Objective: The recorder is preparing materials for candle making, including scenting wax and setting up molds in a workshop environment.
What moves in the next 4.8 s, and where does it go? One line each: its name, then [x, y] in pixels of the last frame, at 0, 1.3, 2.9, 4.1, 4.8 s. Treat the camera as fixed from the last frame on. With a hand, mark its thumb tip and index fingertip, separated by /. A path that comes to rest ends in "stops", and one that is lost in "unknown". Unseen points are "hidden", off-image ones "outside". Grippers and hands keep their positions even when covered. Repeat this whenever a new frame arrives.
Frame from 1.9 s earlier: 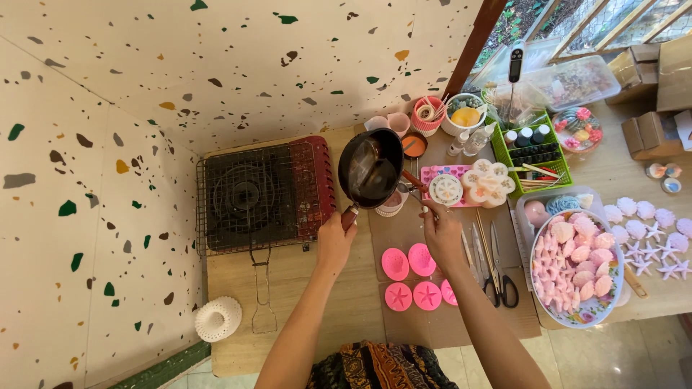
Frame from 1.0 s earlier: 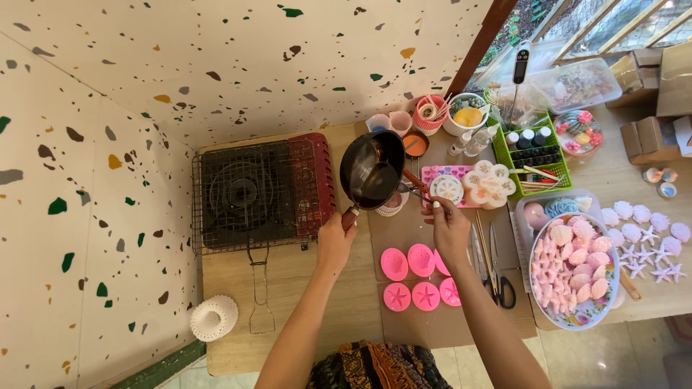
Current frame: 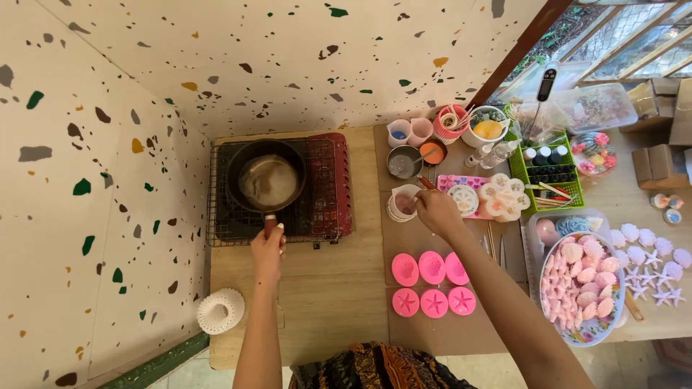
black saucepan with wooden handle: [266, 177] [253, 185] [249, 180] stops
metal stirring spoon: [412, 202] [400, 196] [392, 203] [400, 201] [417, 197]
left hand: [281, 225]/[280, 234] [255, 235]/[257, 237] [332, 385]/[328, 383] [361, 275]/[355, 252] [392, 240]/[377, 216]
right hand: [418, 197]/[417, 194] [405, 191]/[404, 190] [394, 199]/[393, 196] [402, 202]/[404, 199] [428, 194]/[428, 183]

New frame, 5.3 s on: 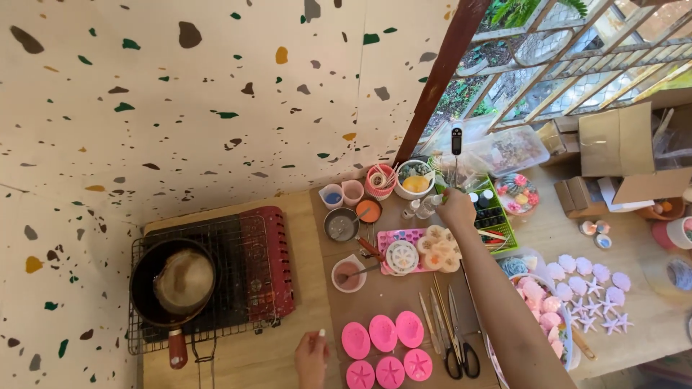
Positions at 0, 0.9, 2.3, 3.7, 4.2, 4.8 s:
metal stirring spoon: [357, 272] [357, 272] [344, 264] [340, 265] [349, 265] [349, 265]
clear fragrance bottle: [429, 206] [427, 290] [285, 373] [289, 368] [304, 356] [345, 347]
translucent nozzle cap: [440, 213] [462, 265] [275, 362] [281, 360] [307, 343] [366, 338]
left hand: [322, 332]/[326, 337] [439, 328]/[413, 288] [296, 387]/[272, 377] [297, 388]/[274, 376] [311, 379]/[285, 364] [353, 372]/[331, 352]
right hand: [440, 203]/[444, 193] [445, 277]/[459, 269] [347, 265]/[348, 262] [342, 269]/[344, 268] [361, 261]/[368, 253] [354, 343]/[372, 341]

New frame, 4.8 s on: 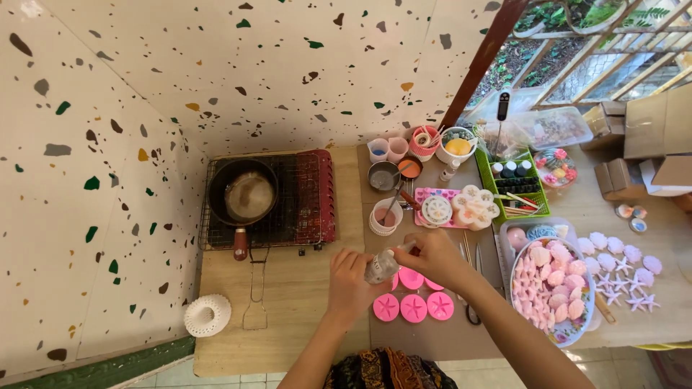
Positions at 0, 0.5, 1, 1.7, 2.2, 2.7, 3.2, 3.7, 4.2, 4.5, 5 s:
clear fragrance bottle: [382, 267] [388, 273] [393, 257] [351, 251] [358, 253] [366, 257] [360, 254] [355, 252] [358, 249] [359, 251] [345, 256]
translucent nozzle cap: [405, 250] [411, 262] [424, 244] hidden hidden [438, 237] stops
left hand: [388, 281]/[373, 260] [388, 287]/[378, 266] [396, 275]/[386, 253] [361, 264]/[344, 253] [366, 267]/[351, 253] [375, 271]/[359, 256] [370, 266]/[355, 253] [366, 264]/[351, 252] [367, 261]/[351, 250] [368, 263]/[353, 251] [355, 272]/[342, 258]
right hand: [394, 252]/[409, 256] [419, 262]/[424, 257] [438, 245]/[436, 236] [469, 222]/[468, 219] [462, 218]/[457, 213] [453, 240]/[455, 235] [544, 222]/[544, 222] [581, 228]/[567, 238] [554, 214]/[535, 210] [488, 172]/[494, 161] [519, 142]/[521, 141]

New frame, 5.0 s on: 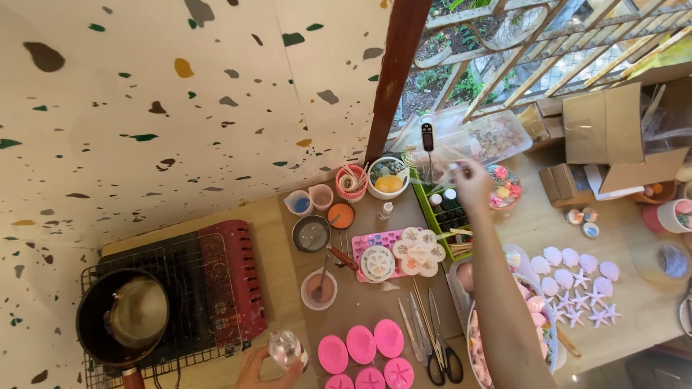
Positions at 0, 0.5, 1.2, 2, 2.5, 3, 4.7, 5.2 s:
clear fragrance bottle: [284, 348] [297, 346] [303, 378] [282, 382] [282, 365] [282, 354] hidden hidden
clear plastic pipette: [435, 179] [472, 202] [439, 298] [473, 182] [456, 166] [439, 180] hidden hidden
left hand: [300, 366]/[282, 350] [311, 361]/[291, 346] [315, 388]/[286, 373] outside/[267, 376] unknown
right hand: [454, 166]/[455, 163] [522, 188]/[512, 179] [515, 286]/[490, 257] [505, 167]/[507, 163] [471, 153]/[475, 148] [448, 178]/[450, 173] [431, 173]/[436, 173] [445, 167]/[457, 160]

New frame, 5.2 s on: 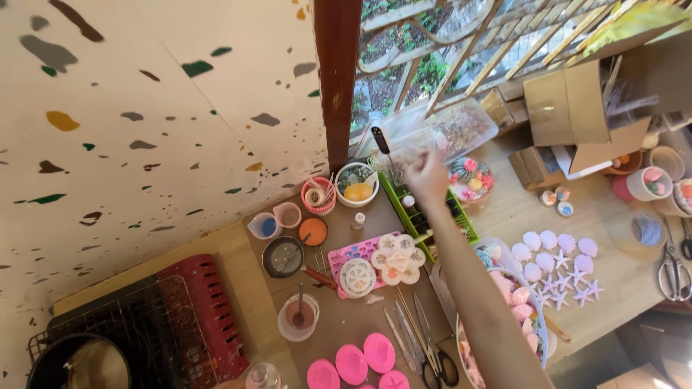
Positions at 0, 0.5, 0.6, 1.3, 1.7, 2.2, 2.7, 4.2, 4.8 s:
clear fragrance bottle: hidden [264, 387] outside outside outside outside outside outside outside
clear plastic pipette: [404, 169] [425, 167] [432, 172] [476, 303] [470, 231] [447, 211] [395, 293] outside outside
right hand: [413, 162]/[424, 153] [439, 157]/[442, 154] [454, 166]/[454, 160] [519, 287]/[512, 283] [502, 220]/[499, 220] [476, 199]/[476, 198] [415, 302]/[416, 302] [319, 387]/[321, 373] [314, 388]/[317, 375]

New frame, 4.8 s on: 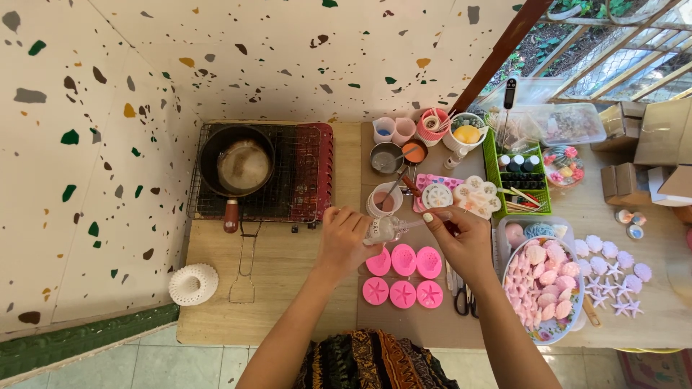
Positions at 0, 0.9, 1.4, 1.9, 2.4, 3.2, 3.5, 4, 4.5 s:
clear fragrance bottle: [382, 229] [382, 226] [379, 218] [349, 203] [349, 225] [350, 228] [354, 227] [361, 226] [369, 222]
clear plastic pipette: [411, 224] [413, 219] [412, 210] [423, 195] [403, 194] [401, 197] [403, 201] [406, 207] [427, 213]
left hand: [379, 243]/[370, 223] [382, 239]/[372, 220] [380, 230]/[370, 210] [353, 216]/[341, 201] [357, 235]/[342, 220] [357, 239]/[343, 223] [361, 239]/[346, 222] [367, 237]/[353, 222] [370, 234]/[359, 217]
right hand: [428, 217]/[428, 215] [429, 212]/[430, 212] [436, 200]/[434, 201] [456, 190]/[450, 192] [418, 189]/[417, 190] [412, 198]/[414, 195] [415, 202]/[416, 198] [419, 206]/[421, 201] [462, 207]/[454, 210]

